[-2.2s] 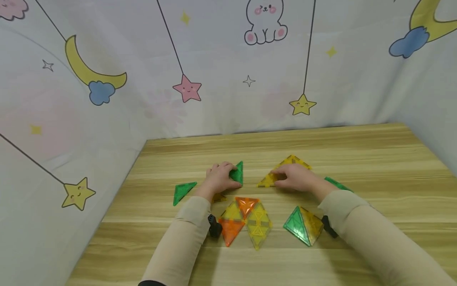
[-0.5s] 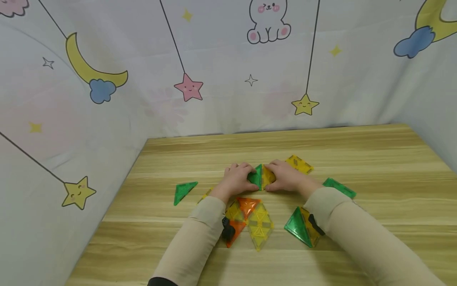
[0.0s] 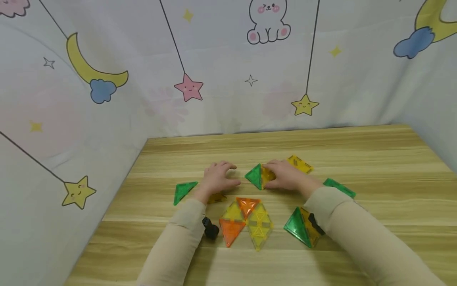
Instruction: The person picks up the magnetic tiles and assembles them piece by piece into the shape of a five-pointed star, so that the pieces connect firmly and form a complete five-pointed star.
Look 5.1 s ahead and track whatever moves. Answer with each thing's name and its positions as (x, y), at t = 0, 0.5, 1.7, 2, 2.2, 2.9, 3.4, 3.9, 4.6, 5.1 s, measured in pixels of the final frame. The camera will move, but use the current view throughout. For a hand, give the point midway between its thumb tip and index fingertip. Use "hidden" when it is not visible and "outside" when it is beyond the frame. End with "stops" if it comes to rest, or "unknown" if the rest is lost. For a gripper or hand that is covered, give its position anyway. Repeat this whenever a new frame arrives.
green triangular magnetic tile: (183, 191) (193, 184) (194, 188) (203, 188) (202, 188) (210, 185) stops
yellow triangular magnetic tile: (216, 198) (216, 198) (226, 187) (225, 187) (225, 187) (221, 184) stops
left hand: (235, 174) (199, 178) (189, 184) (196, 184) (196, 184) (204, 183) (208, 185) (211, 186) (222, 204) (223, 216)
right hand: (259, 174) (243, 180) (225, 188) (225, 187) (227, 185) (224, 188) (224, 188) (230, 186) (248, 205) (260, 216)

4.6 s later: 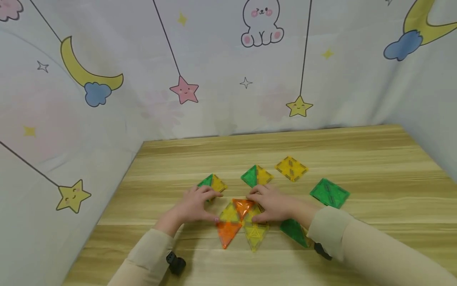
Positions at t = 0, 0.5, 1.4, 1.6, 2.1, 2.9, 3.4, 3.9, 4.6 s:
orange and yellow five-tile assembly: (242, 222) (242, 222) (241, 222) (241, 222) (241, 223) (242, 221) (242, 224) (241, 217) (241, 210)
left hand: (218, 206) (219, 218) (219, 219) (219, 219) (219, 220) (220, 216) (220, 210) (220, 204) (218, 198)
right hand: (244, 206) (256, 217) unknown

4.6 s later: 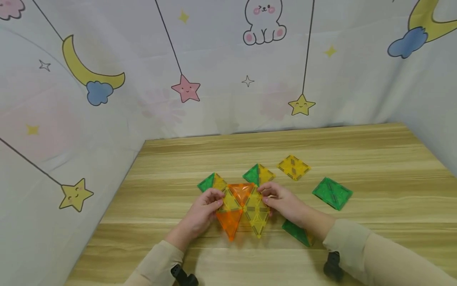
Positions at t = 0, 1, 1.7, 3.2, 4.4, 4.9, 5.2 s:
orange and yellow five-tile assembly: (243, 209) (238, 206) (238, 207) (240, 212) (246, 228) (248, 230) (250, 231)
left hand: (220, 197) (224, 203) (228, 204) (233, 210) (238, 224) stops
right hand: (255, 194) (248, 203) (246, 207) (247, 212) (254, 227) (257, 231) (262, 206)

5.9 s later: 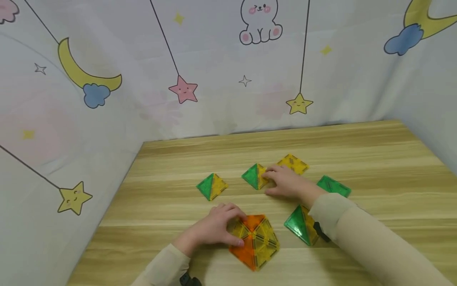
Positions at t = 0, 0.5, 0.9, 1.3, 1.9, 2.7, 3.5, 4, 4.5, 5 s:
green triangular magnetic tile: (252, 176) (250, 190) (249, 190) (248, 192) (249, 192) (246, 197) (245, 211) (245, 211) (245, 211) (246, 203)
yellow triangular magnetic tile: (263, 176) (261, 190) (261, 190) (261, 192) (262, 191) (259, 197) (256, 210) (256, 211) (257, 211) (257, 203)
left hand: (242, 230) (242, 198) (245, 189) (245, 191) (246, 191) (239, 189) (238, 203) (241, 207) (239, 222) (239, 216)
right hand: (258, 183) (258, 192) (259, 188) (259, 190) (260, 189) (257, 190) (255, 202) (253, 201) (256, 215) (256, 214)

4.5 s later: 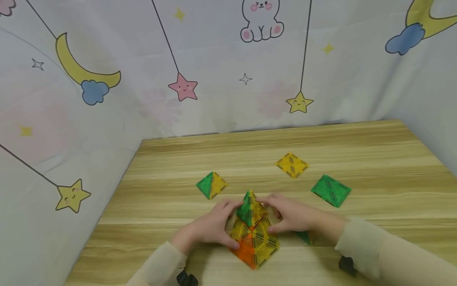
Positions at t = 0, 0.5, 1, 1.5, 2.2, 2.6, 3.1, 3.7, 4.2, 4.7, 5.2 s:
green triangular magnetic tile: (245, 210) (248, 202) (251, 191) (254, 189) stops
yellow triangular magnetic tile: (257, 210) (258, 202) (260, 191) stops
orange and yellow five-tile assembly: (253, 237) (252, 227) (254, 216) (256, 227) stops
green and yellow magnetic tile pair: (306, 237) (306, 237) (306, 237) (308, 229) (314, 228) (313, 228) (314, 227) (316, 226) (314, 221) (302, 217) (290, 210)
left hand: (238, 221) (239, 215) (240, 205) (256, 206) (295, 216) (296, 219) (294, 222) (297, 219) (298, 210) (287, 206) (271, 207)
right hand: (256, 213) (256, 213) (256, 203) (282, 209) (308, 222) (309, 223) (309, 223) (311, 221) (310, 210) (293, 202) (285, 194)

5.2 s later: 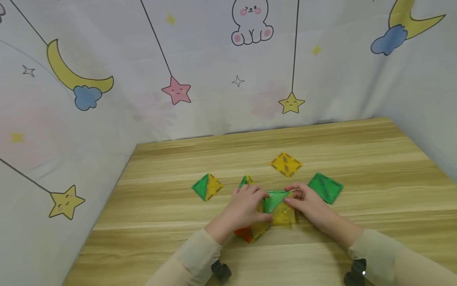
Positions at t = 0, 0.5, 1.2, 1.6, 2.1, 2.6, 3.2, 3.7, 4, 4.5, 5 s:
orange and yellow five-tile assembly: (251, 229) (251, 229) (251, 229) (251, 229) (251, 229) (251, 229) (250, 218) (251, 207) (250, 203) stops
green and yellow magnetic tile pair: (280, 207) (271, 204) (270, 206) (269, 206) (270, 207) (269, 206) (269, 205) (268, 196) (268, 192) stops
left hand: (267, 207) (257, 205) (253, 207) (251, 207) (251, 208) (251, 207) (242, 208) (242, 197) (241, 193) (215, 189) (205, 190)
right hand: (279, 193) (274, 195) (270, 202) (270, 202) (272, 202) (273, 201) (274, 198) (274, 189) (273, 185) (284, 188) (286, 192)

